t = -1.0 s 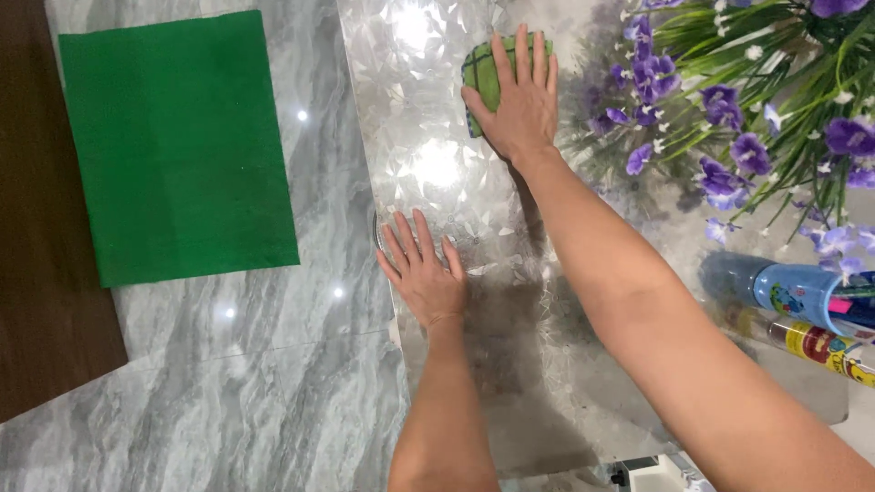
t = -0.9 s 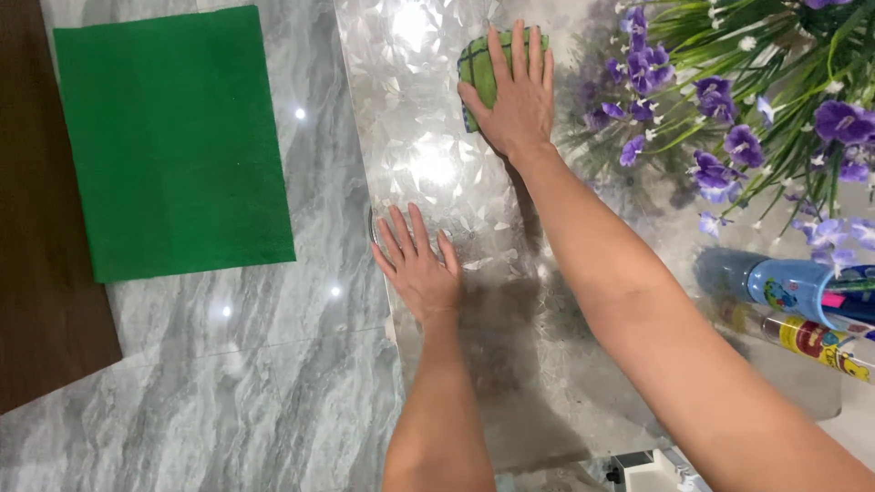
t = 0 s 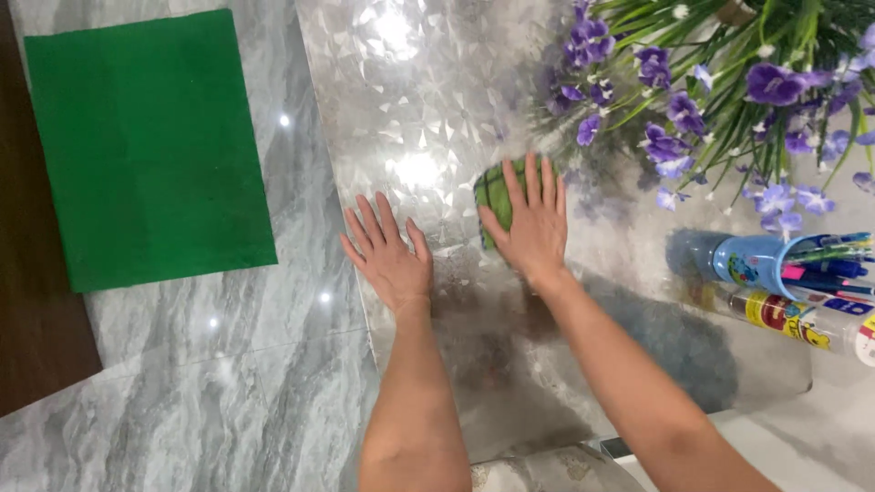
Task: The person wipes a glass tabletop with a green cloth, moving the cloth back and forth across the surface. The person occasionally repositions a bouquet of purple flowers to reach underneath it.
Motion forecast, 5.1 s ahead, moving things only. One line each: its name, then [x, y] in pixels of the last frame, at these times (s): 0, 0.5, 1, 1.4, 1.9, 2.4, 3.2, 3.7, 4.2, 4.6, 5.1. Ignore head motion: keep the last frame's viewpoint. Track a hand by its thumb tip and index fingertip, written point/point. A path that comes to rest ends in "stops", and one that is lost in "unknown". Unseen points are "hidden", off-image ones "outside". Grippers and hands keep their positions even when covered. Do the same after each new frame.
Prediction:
green checked cloth: [515, 201] [496, 70] [499, 129] [538, 287] [545, 241] [594, 180] [566, 177] [452, 156] [572, 177] [477, 196] [500, 183]
left hand: [409, 221]/[379, 193] [405, 223]/[374, 194] [409, 223]/[378, 194] [412, 226]/[382, 198] [413, 223]/[386, 196] [302, 198]/[297, 196] [331, 107]/[335, 123] unknown
right hand: [478, 207]/[505, 159] [463, 69]/[496, 22] [467, 125]/[509, 87] [508, 271]/[562, 258] [516, 220]/[568, 213] [572, 152]/[624, 145] [549, 146]/[600, 155] [419, 130]/[480, 125] [554, 147]/[606, 165] [454, 166]/[503, 185] [481, 154]/[530, 170]

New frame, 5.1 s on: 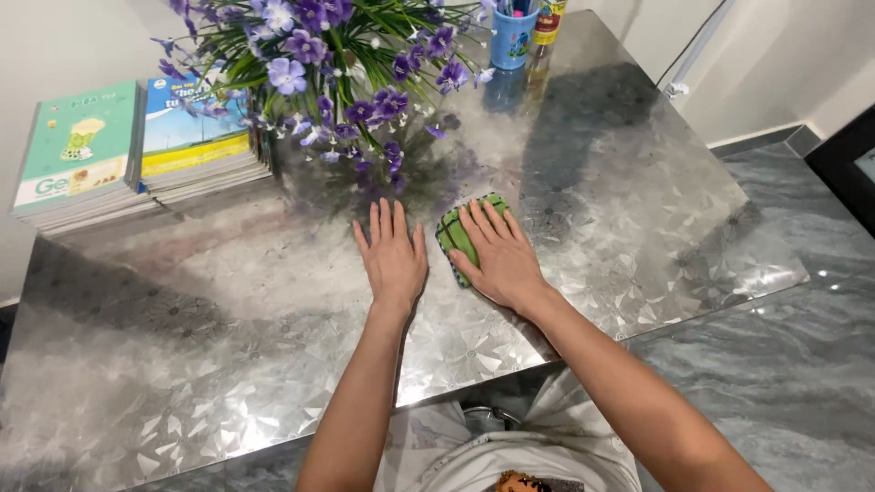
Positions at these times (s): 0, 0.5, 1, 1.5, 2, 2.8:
green checked cloth: [474, 235] [457, 182] [457, 167] [552, 116] [623, 89] [477, 128]
left hand: [420, 226]/[399, 204] [420, 231]/[399, 210] [423, 235]/[401, 213] [419, 238]/[398, 213] [420, 221]/[394, 198] [425, 206]/[391, 187]
right hand: [449, 254]/[459, 211] [430, 197]/[446, 162] [429, 190]/[437, 155] [526, 126]/[537, 97] [594, 88]/[616, 68] [437, 134]/[457, 108]

